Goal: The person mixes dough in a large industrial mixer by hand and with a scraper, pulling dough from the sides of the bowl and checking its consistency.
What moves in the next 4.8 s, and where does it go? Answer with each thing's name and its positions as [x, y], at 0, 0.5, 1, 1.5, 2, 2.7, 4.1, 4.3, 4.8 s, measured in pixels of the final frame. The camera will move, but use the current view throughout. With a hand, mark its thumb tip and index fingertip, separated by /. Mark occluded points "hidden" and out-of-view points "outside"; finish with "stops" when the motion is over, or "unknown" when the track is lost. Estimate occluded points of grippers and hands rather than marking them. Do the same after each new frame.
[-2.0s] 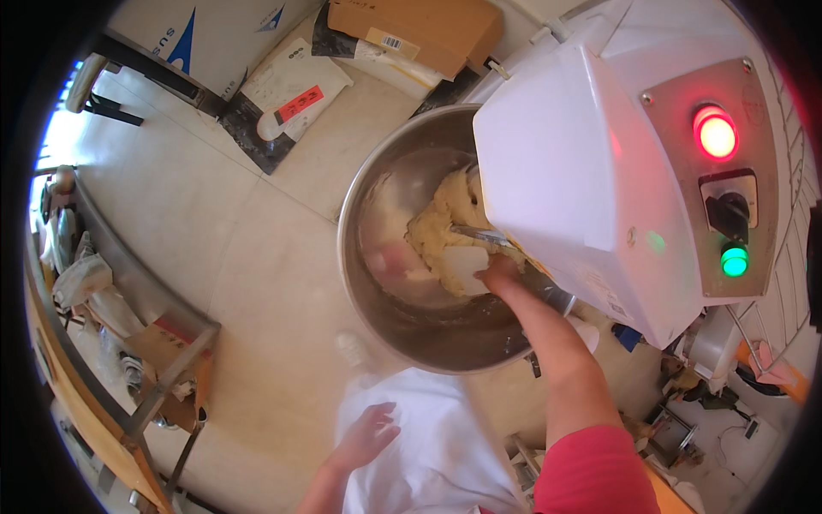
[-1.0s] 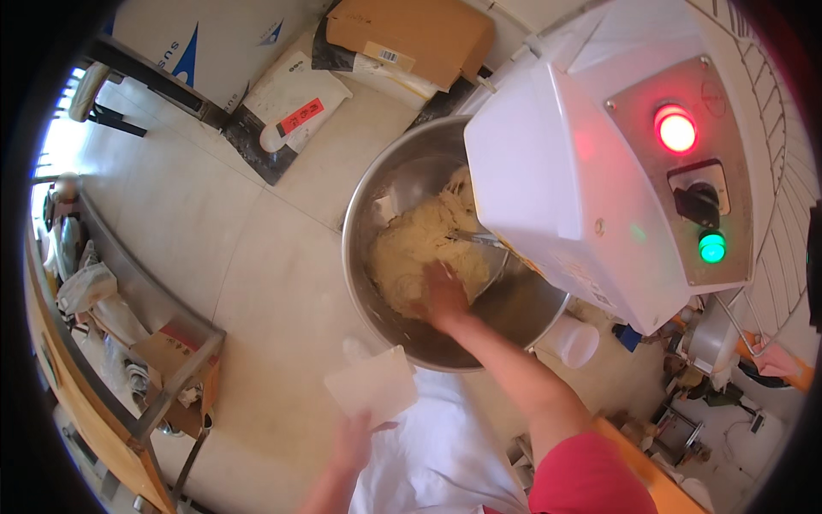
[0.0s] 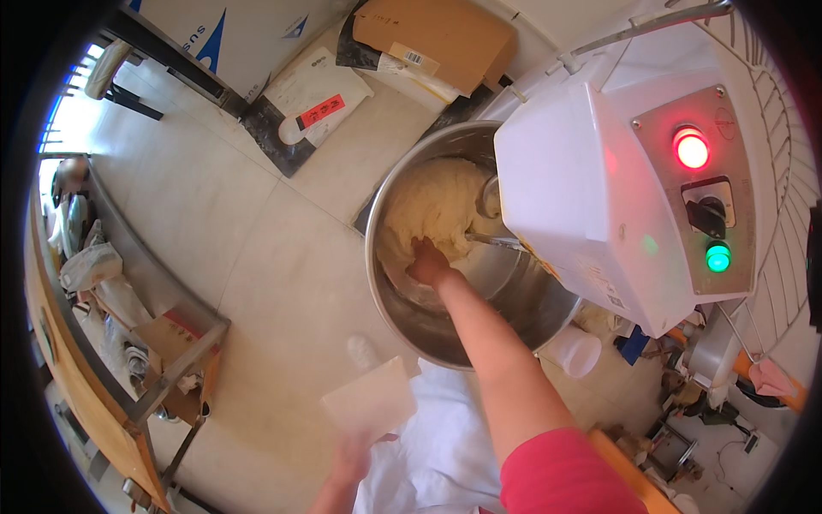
white plastic dough scraper: [370, 400] [354, 411] [366, 407] [374, 407] [375, 400] [368, 406] [233, 411] [235, 405] [248, 416]
pale yellow dough: [434, 208] [446, 205] [446, 205] [446, 205] [446, 205] [423, 259] hidden hidden hidden
left hand: [363, 432]/[374, 415] [347, 437]/[358, 422] [358, 433]/[372, 418] [366, 432]/[379, 419] [366, 426]/[383, 416] [361, 434]/[377, 420] [234, 421]/[236, 413] [234, 418]/[236, 410] [247, 423]/[250, 416]
right hand: [407, 276]/[410, 240] [408, 321]/[408, 318] [467, 335]/[469, 332] [450, 332]/[451, 329] [474, 313]/[475, 306] [433, 310]/[440, 289] [559, 323]/[568, 325] [567, 325]/[579, 321] [560, 309]/[561, 302]

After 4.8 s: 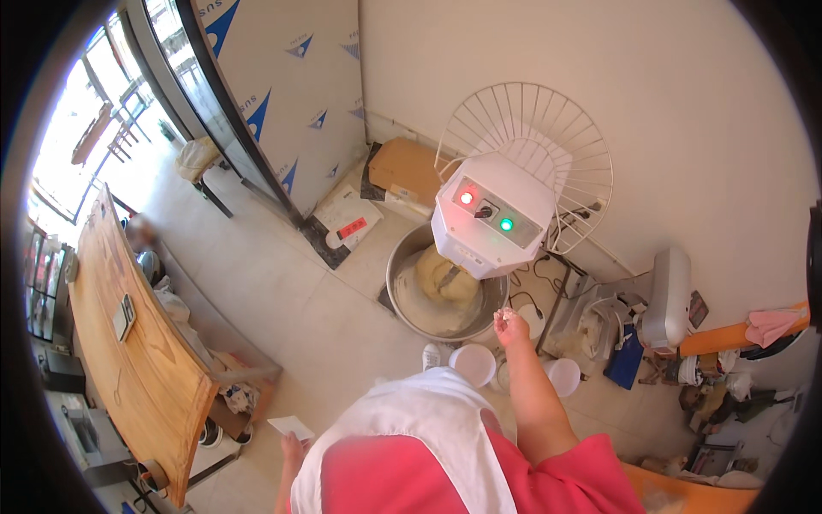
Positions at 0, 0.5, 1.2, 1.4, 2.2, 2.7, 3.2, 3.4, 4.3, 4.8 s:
white plastic dough scraper: [292, 428] [288, 412] [288, 413] [291, 415] hidden hidden hidden hidden hidden hidden

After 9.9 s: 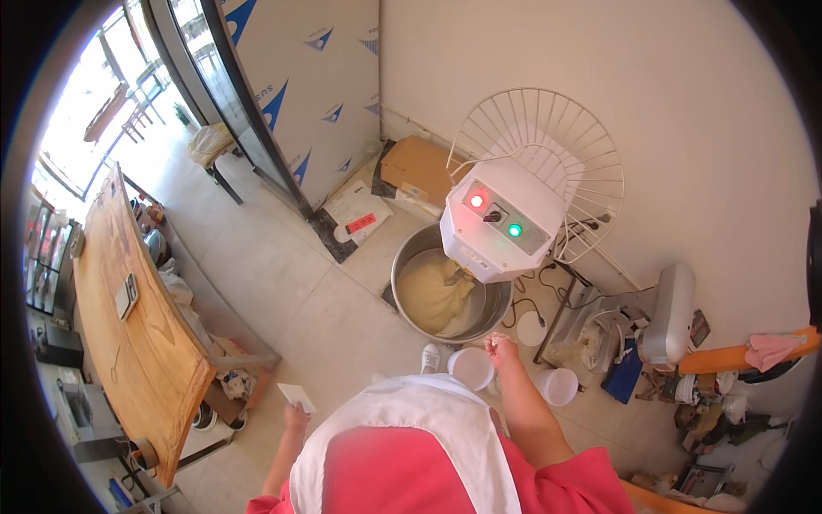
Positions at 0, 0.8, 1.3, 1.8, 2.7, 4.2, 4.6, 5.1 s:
white plastic dough scraper: hidden [294, 395] [336, 337] [356, 384] hidden [365, 464] [403, 414] [466, 341]
right hand: [492, 337]/[495, 333] [490, 335]/[493, 331] [449, 326]/[446, 307] [384, 372]/[357, 367] [353, 422]/[345, 421] [372, 455]/[368, 450] [414, 407]/[410, 398] [483, 347]/[482, 338]

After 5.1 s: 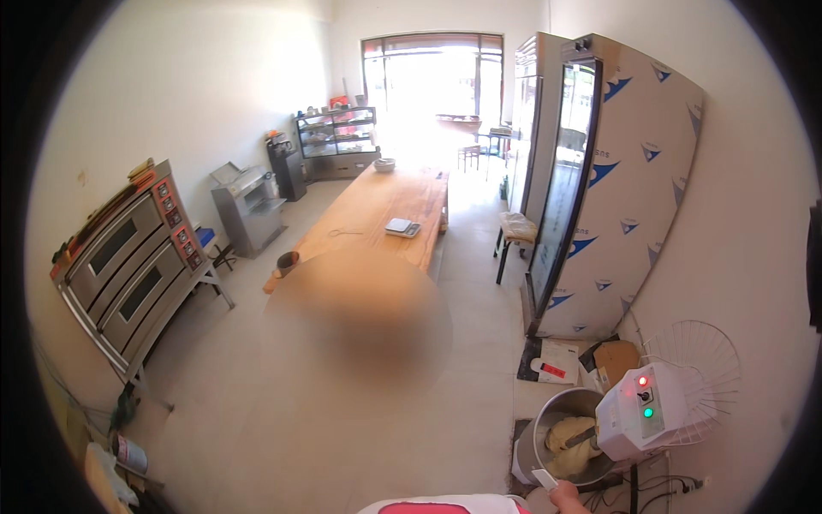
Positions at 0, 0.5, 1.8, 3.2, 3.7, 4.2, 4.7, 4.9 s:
white plastic dough scraper: [545, 479] [553, 500] [570, 446] [566, 397] [593, 435] [593, 435] [592, 414] [590, 431]
left hand: outside [352, 453]/[348, 452] [537, 434]/[534, 442] [563, 388]/[561, 394] [577, 435]/[581, 432] [580, 426]/[583, 425] [579, 416]/[582, 414] [576, 424]/[580, 423]
right hand: [548, 492]/[553, 489] [551, 508]/outside [573, 462]/[577, 450] [584, 429]/[579, 432] [606, 439]/[598, 425] [577, 447]/[594, 429] [570, 441]/[575, 431] [563, 441]/[567, 431]

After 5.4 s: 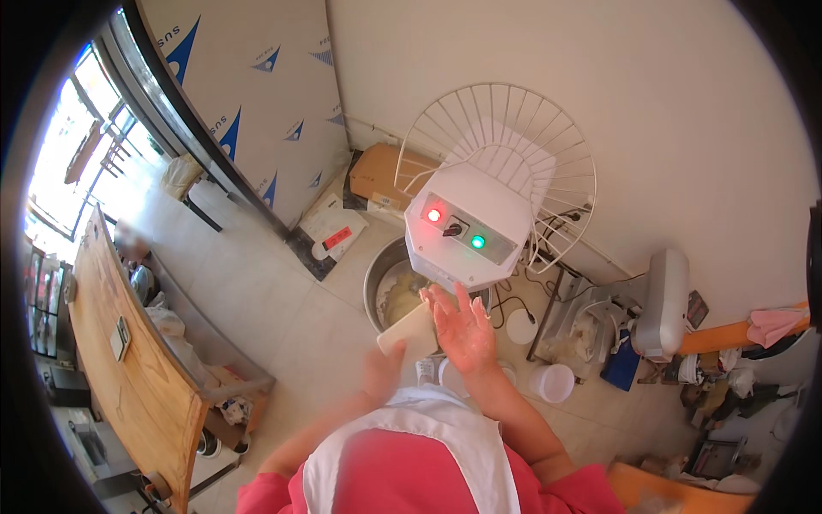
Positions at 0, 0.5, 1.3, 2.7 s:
white plastic dough scraper: [410, 333] [388, 314] [423, 361] [306, 413]
left hand: [396, 345]/[398, 342] [384, 328]/[387, 319] [406, 370]/[406, 367] [302, 413]/[299, 416]
right hand: [478, 301]/[453, 285] [487, 303]/[453, 286] [464, 344]/[460, 341] [484, 351]/[491, 344]

